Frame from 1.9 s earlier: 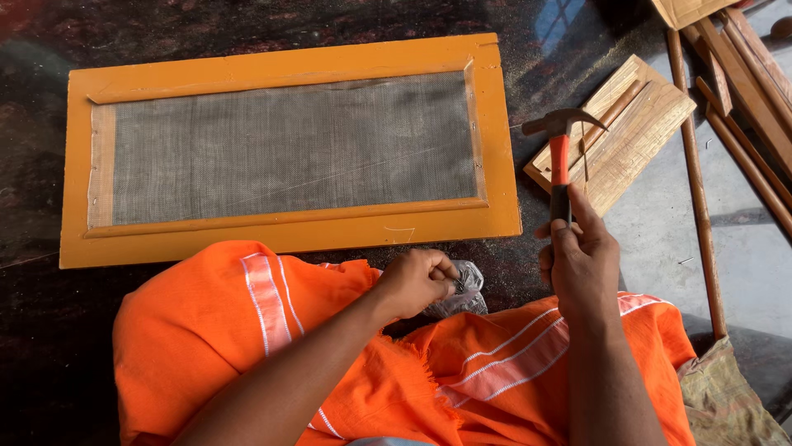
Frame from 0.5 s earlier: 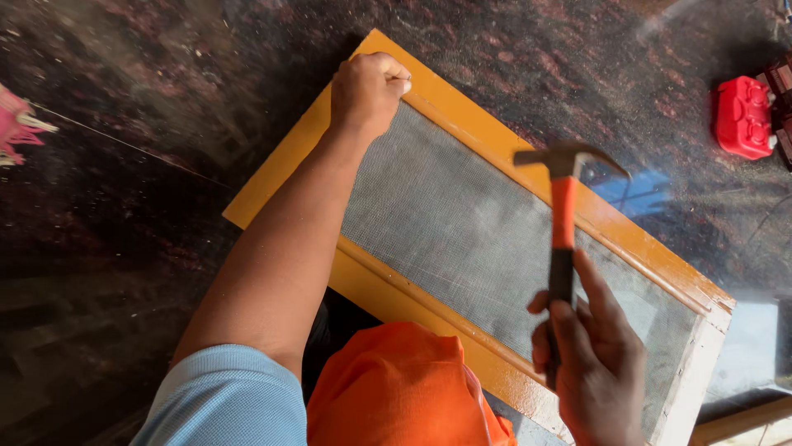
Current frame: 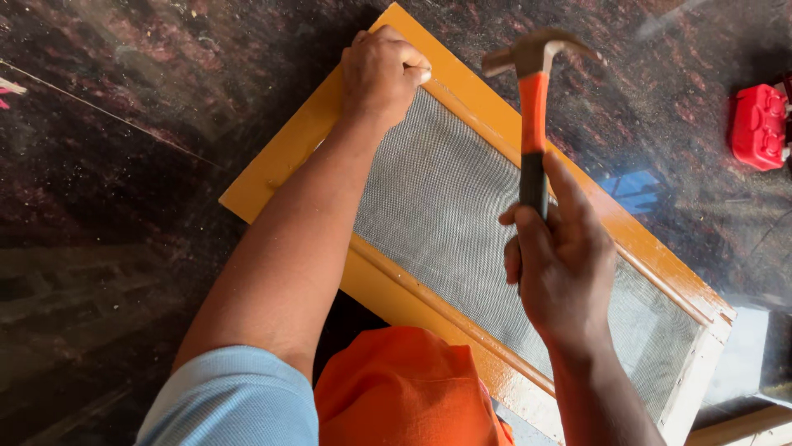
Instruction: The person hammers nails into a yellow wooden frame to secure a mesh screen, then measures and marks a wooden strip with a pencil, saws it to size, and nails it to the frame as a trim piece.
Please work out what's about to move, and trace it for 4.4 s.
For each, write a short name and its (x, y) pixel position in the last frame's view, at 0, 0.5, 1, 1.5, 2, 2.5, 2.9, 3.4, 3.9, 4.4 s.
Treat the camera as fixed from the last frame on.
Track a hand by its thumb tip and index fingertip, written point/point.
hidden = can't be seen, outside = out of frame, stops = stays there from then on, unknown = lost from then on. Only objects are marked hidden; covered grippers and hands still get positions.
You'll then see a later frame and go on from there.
claw hammer with orange and black handle: (533, 124) (453, 98) (468, 71) (494, 118) (501, 122) (495, 108) (501, 50) (487, 53) (472, 74) (594, 257)
left hand: (424, 68)/(421, 67) (419, 66)/(414, 64) (419, 66)/(419, 67) (390, 47)/(397, 36) (396, 47)/(397, 39) (397, 44)/(397, 37) (400, 47)/(403, 44) (402, 51)/(401, 41) (396, 46)/(395, 41) (385, 54)/(384, 41)
right hand: (526, 210)/(547, 155) (462, 166)/(467, 112) (471, 165)/(479, 106) (500, 191)/(510, 142) (502, 196)/(517, 149) (500, 181)/(511, 133) (497, 154)/(514, 99) (486, 138)/(484, 86) (468, 162)/(482, 106) (576, 343)/(603, 294)

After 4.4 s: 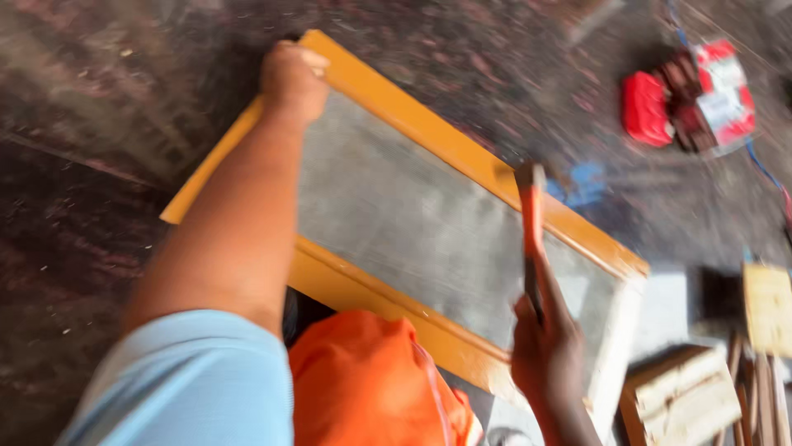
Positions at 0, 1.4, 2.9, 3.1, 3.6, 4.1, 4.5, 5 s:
claw hammer with orange and black handle: (532, 229) outside (652, 437) (642, 428) (647, 430) (638, 328) (630, 243) (596, 235)
left hand: (321, 69)/(319, 57) outside/(517, 443) (567, 205)/(568, 207) (569, 181)/(571, 189) (552, 183)/(552, 179) (550, 195)/(545, 194) stops
right hand: (528, 310)/(544, 262) outside outside outside/(639, 443) outside (612, 391)/(634, 351) (597, 301)/(630, 263) (578, 291)/(603, 251)

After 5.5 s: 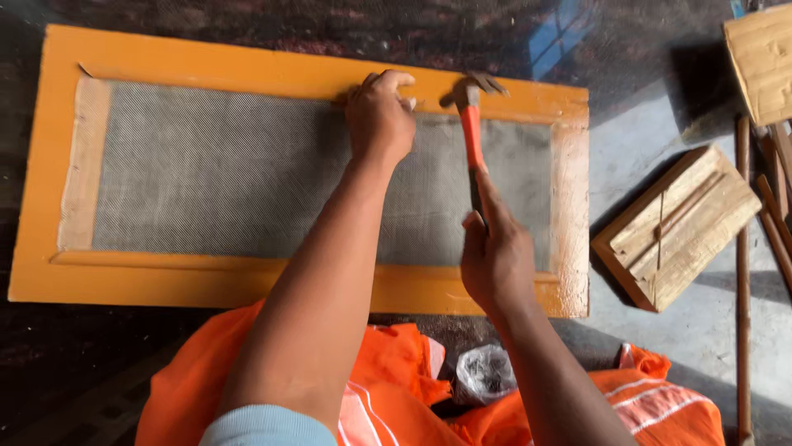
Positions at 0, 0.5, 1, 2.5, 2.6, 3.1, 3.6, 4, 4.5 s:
claw hammer with orange and black handle: (473, 141) (488, 133) (529, 102) (484, 121) (484, 111) (512, 97) (534, 122) (518, 121) (471, 122)
left hand: (403, 103)/(407, 92) (399, 107)/(397, 97) (397, 108)/(397, 101) (370, 97)/(370, 79) (384, 104)/(386, 91) (470, 147)/(468, 149) (408, 91)/(411, 85) (347, 72)/(349, 72) (351, 77)/(350, 81)
right hand: (473, 216)/(483, 165) (490, 218)/(505, 163) (496, 204)/(517, 157) (453, 201)/(466, 173) (447, 190)/(462, 170) (463, 160)/(473, 150) (495, 174)/(507, 157) (476, 188)/(483, 179) (448, 194)/(456, 170)

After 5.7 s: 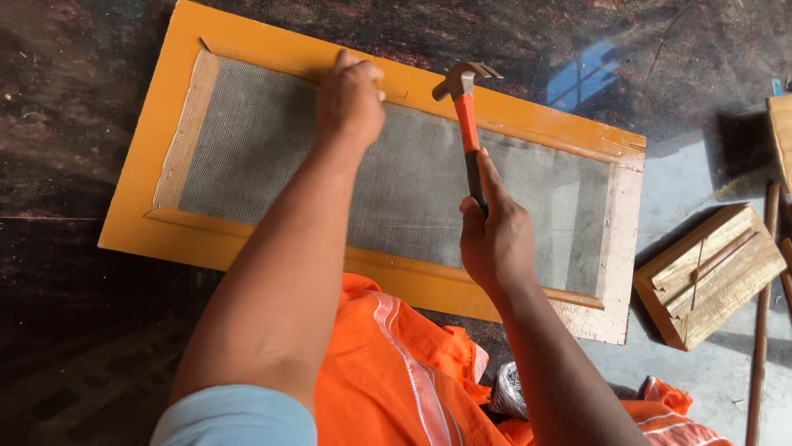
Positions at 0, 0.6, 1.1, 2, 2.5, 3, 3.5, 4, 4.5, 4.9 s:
claw hammer with orange and black handle: (468, 130) (441, 126) (442, 110) (442, 124) (506, 60) (523, 53) (588, 47) (514, 76) (381, 94) (338, 83)
left hand: (376, 91)/(381, 73) (375, 93)/(379, 84) (378, 95)/(379, 84) (364, 72)/(375, 60) (463, 110)/(479, 75) (511, 92)/(517, 85) (519, 139)/(526, 130) (333, 79)/(333, 82) (325, 89)/(322, 87) (323, 90)/(321, 88)
right hand: (470, 201)/(488, 150) (457, 188)/(457, 133) (451, 181)/(455, 125) (461, 184)/(456, 134) (462, 134)/(479, 131) (492, 128)/(507, 130) (528, 124)/(548, 132) (481, 151)/(492, 155) (402, 165)/(414, 116) (371, 160)/(360, 103)

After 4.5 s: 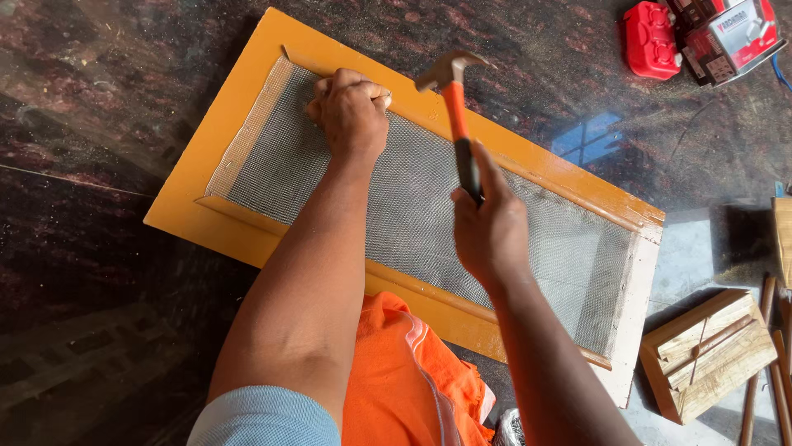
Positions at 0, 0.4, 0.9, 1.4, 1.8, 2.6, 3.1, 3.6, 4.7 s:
claw hammer with orange and black handle: (457, 120) (424, 105) (447, 125) (427, 112) (422, 114) (473, 137) (650, 411) outside outside
yellow wooden frame with mesh screen: (415, 204) (415, 204) (415, 204) (415, 204) (415, 204) (415, 204) (415, 204) (453, 262) (429, 237)
left hand: (389, 101)/(386, 98) (386, 101)/(384, 98) (369, 101)/(372, 86) (365, 104)/(368, 82) (364, 104)/(365, 80) (359, 91)/(360, 71) (486, 235)/(491, 199) (592, 435)/(626, 416) (488, 402)/(502, 383)
right hand: (463, 191)/(483, 147) (436, 180)/(439, 126) (452, 192)/(461, 141) (440, 178)/(446, 125) (442, 172)/(450, 115) (480, 217)/(493, 175) (619, 424)/(610, 434) outside outside

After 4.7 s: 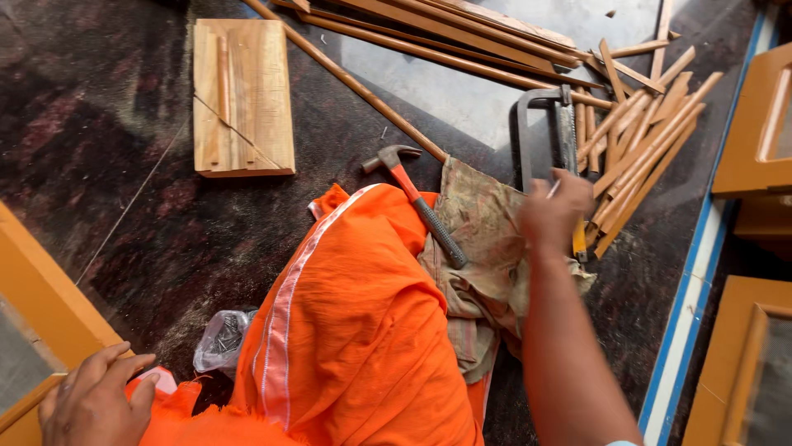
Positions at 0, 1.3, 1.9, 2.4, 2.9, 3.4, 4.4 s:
yellow wooden frame with mesh screen: (19, 341) outside outside outside outside outside outside
wooden cutting block with saw grooves: (243, 98) (237, 135) (194, 193) (212, 174) (200, 121) (158, 143) (158, 143)
short wooden trim offcut: (224, 81) (218, 91) (182, 174) (299, 154) (363, 49) stops
long wooden trim strip: (646, 167) hidden (631, 156) (617, 162) (513, 136) (255, 71) (44, 227)
left hand: (149, 384)/(141, 357) (241, 137)/(229, 89) (206, 161)/(180, 123) (222, 96)/(208, 78) (243, 210)/(149, 151) (115, 271)/(20, 225) (163, 409)/(138, 404)
right hand: (535, 180)/(552, 174) (569, 193)/(581, 196) (606, 211)/(616, 208) (598, 212)/(605, 212) (553, 190)/(550, 186) (357, 204)/(346, 189) (202, 307)/(177, 275)

